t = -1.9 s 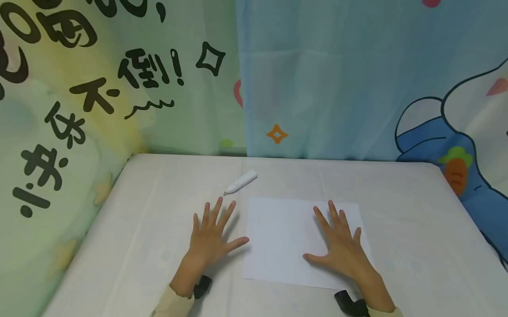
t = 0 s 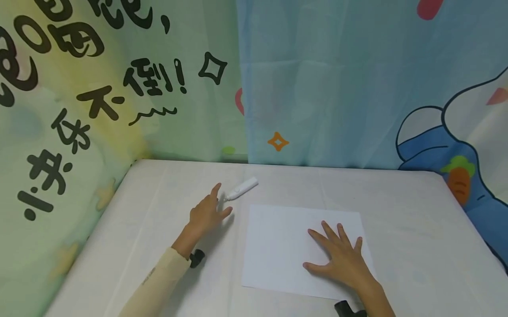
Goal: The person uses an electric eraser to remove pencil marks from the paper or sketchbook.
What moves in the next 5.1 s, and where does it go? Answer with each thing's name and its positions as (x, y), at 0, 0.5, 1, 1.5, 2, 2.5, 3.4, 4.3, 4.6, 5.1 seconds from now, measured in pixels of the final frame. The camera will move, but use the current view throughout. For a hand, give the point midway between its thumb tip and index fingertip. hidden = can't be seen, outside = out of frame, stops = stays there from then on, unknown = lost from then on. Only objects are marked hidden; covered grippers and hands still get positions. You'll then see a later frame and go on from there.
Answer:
left hand: (245, 194) (249, 192) (255, 189) (257, 190) (257, 189) (255, 187) (260, 188) (261, 192) (266, 191) (269, 188)

